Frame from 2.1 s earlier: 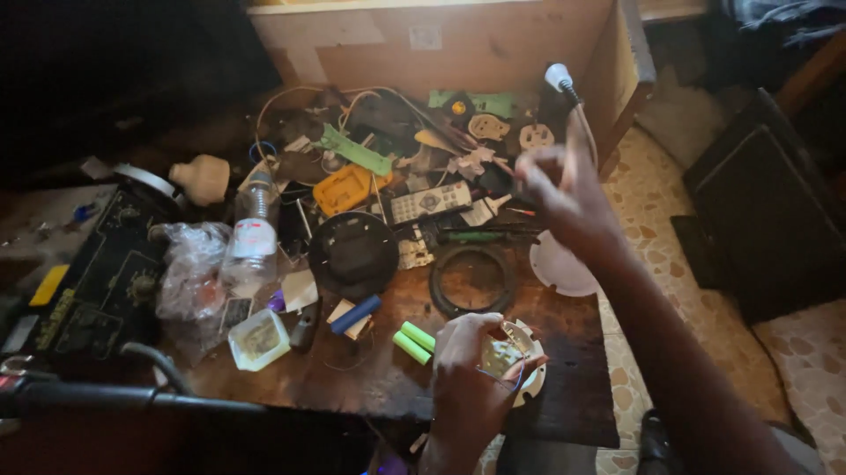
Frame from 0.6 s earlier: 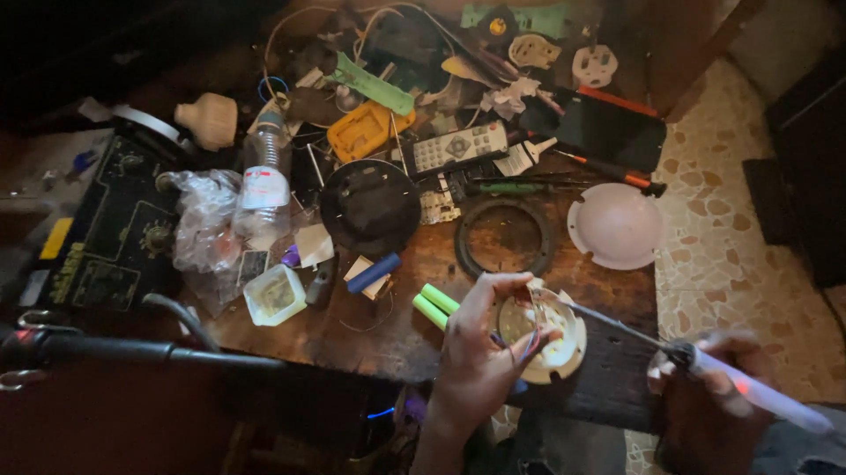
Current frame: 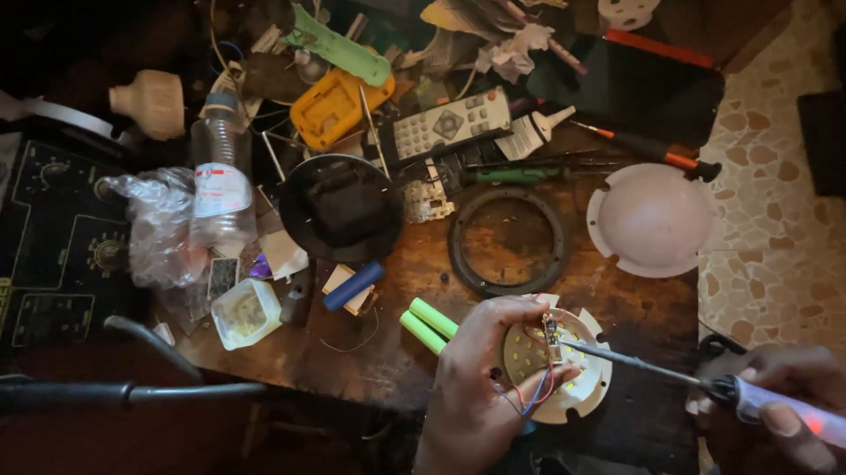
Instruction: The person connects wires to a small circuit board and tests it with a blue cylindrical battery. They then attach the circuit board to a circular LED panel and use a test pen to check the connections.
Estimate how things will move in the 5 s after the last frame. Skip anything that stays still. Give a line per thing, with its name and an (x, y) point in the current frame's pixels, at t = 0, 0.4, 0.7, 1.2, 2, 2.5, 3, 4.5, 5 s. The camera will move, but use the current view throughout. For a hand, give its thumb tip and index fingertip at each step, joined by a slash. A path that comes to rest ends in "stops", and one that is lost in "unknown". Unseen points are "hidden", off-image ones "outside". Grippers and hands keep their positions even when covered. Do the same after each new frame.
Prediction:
soldering iron with translucent handle: (727, 391) (715, 396) (714, 393) (712, 394) (710, 394) (713, 395) (712, 395) (772, 409) (726, 417)
small circuit board with wires: (551, 338) (553, 345) (553, 343) (552, 344) (554, 340) (556, 342) (557, 340) (562, 354) (566, 356)
left hand: (574, 368)/(545, 312) (573, 373)/(548, 324) (576, 369)/(547, 314) (572, 368)/(548, 312) (574, 364)/(550, 316) (577, 366)/(550, 316) (577, 365)/(555, 315) (587, 381)/(550, 319) (588, 378)/(558, 325)
right hand: (741, 375)/(705, 418) (753, 410)/(738, 385) (754, 403)/(737, 386) (754, 405)/(739, 384) (747, 404)/(736, 382) (749, 405)/(738, 382) (748, 406)/(741, 385) (779, 396)/(717, 434) (743, 399)/(714, 428)

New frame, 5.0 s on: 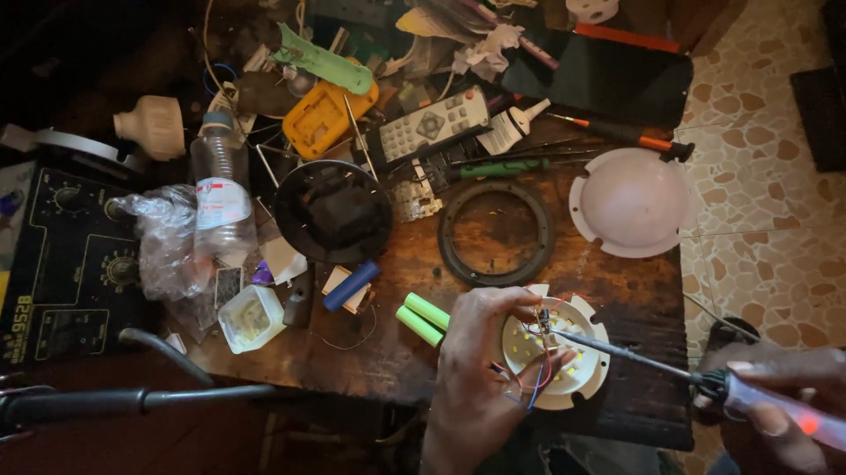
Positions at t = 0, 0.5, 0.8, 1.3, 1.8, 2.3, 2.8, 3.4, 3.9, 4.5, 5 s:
soldering iron with translucent handle: (716, 387) (705, 383) (702, 387) (701, 390) (696, 393) (700, 391) (701, 394) (702, 396) (706, 400) (720, 393) (709, 392)
left hand: (567, 349)/(538, 300) (571, 349)/(544, 302) (573, 352)/(545, 308) (575, 351)/(546, 307) (573, 350)/(546, 307) (572, 349)/(544, 306) (578, 350)/(548, 306) (578, 352)/(547, 308) (578, 355)/(548, 310) (589, 360)/(542, 305) (586, 361)/(542, 309)
right hand: (734, 369)/(707, 399) (744, 397)/(721, 360) (718, 369)/(706, 400) (744, 406)/(731, 363) (719, 377)/(728, 413) (737, 409)/(731, 368) (740, 415)/(727, 377) (734, 415)/(712, 370) (726, 385)/(731, 425) (740, 379)/(718, 414) (731, 386)/(721, 396)

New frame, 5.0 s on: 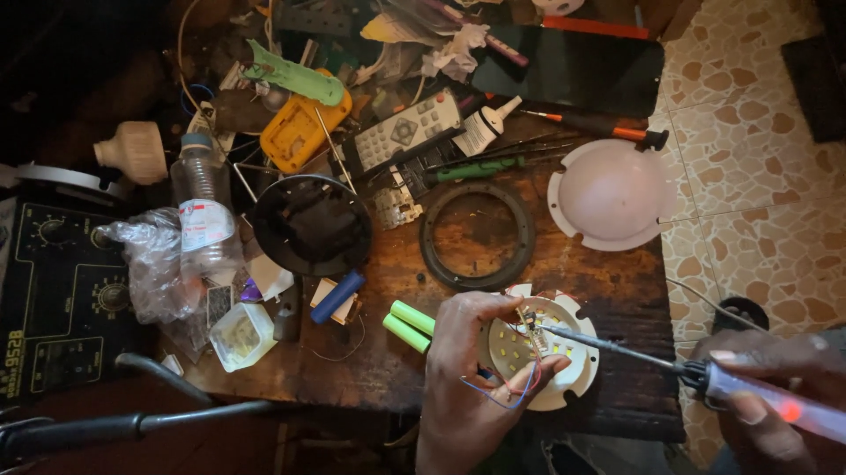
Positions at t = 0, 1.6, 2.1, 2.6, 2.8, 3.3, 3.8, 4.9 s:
soldering iron with translucent handle: (701, 376) (735, 411) (728, 406) (715, 396) (713, 397) (708, 400) (705, 405) (714, 417)
small circuit board with wires: (533, 331) (552, 329) (555, 327) stops
left hand: (563, 354)/(517, 305) (553, 347)/(529, 358) (556, 341)/(532, 354) stops
right hand: (722, 368)/(712, 380) (818, 351)/(826, 391) unknown

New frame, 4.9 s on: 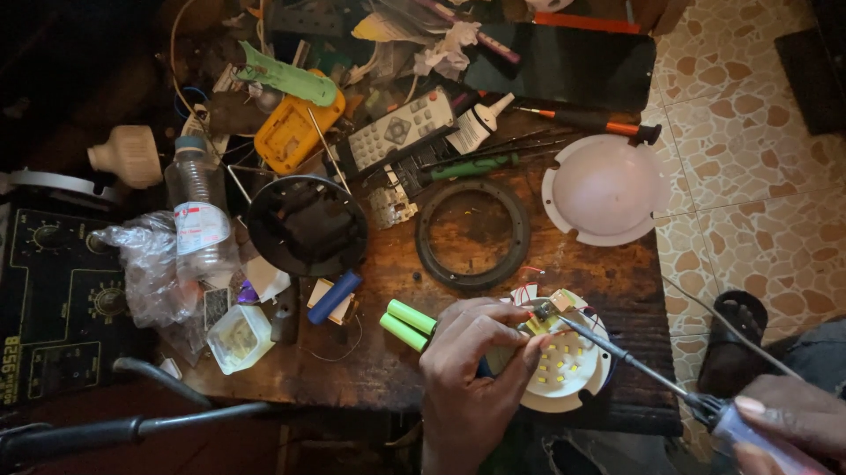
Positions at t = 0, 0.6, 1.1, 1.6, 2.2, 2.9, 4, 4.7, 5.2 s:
small circuit board with wires: (542, 318) (544, 317) (545, 317) (548, 315) (550, 315) (557, 316) stops
left hand: (545, 332)/(520, 349) (548, 333)/(523, 350) (549, 333)/(526, 350) (548, 330)/(528, 347) (550, 328)/(531, 344) (551, 328)/(536, 336) (553, 326)/(539, 333) stops
right hand: (736, 429)/(733, 415) (742, 414)/(737, 442) (754, 455)/(730, 392) (741, 386)/(766, 464) (735, 392)/(767, 468) (716, 391)/(742, 460) (765, 432)/(722, 421) (716, 391)/(743, 460) (730, 443)/(726, 378)

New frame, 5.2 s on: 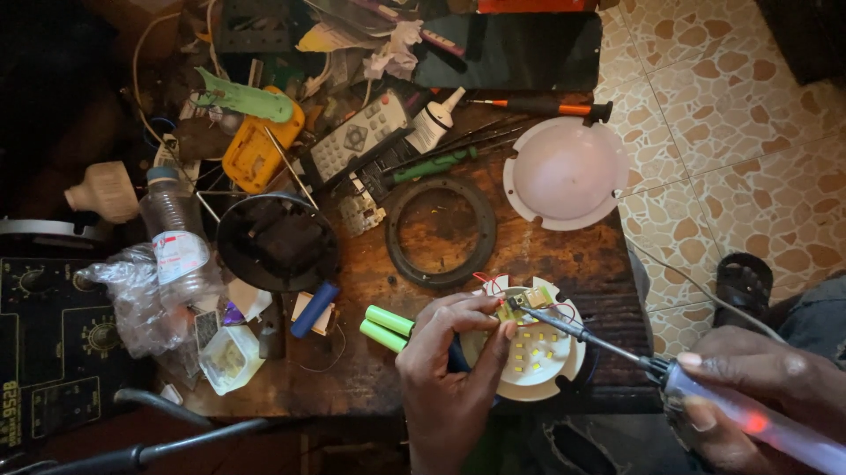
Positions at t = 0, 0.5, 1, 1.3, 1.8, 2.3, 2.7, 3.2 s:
right hand: (691, 419)/(681, 354) (695, 364)/(712, 417) (708, 365)/(729, 427) (704, 374)/(706, 397) (693, 418)/(686, 346) (725, 432)/(684, 357) (698, 372)/(702, 392) (687, 396)/(683, 349)

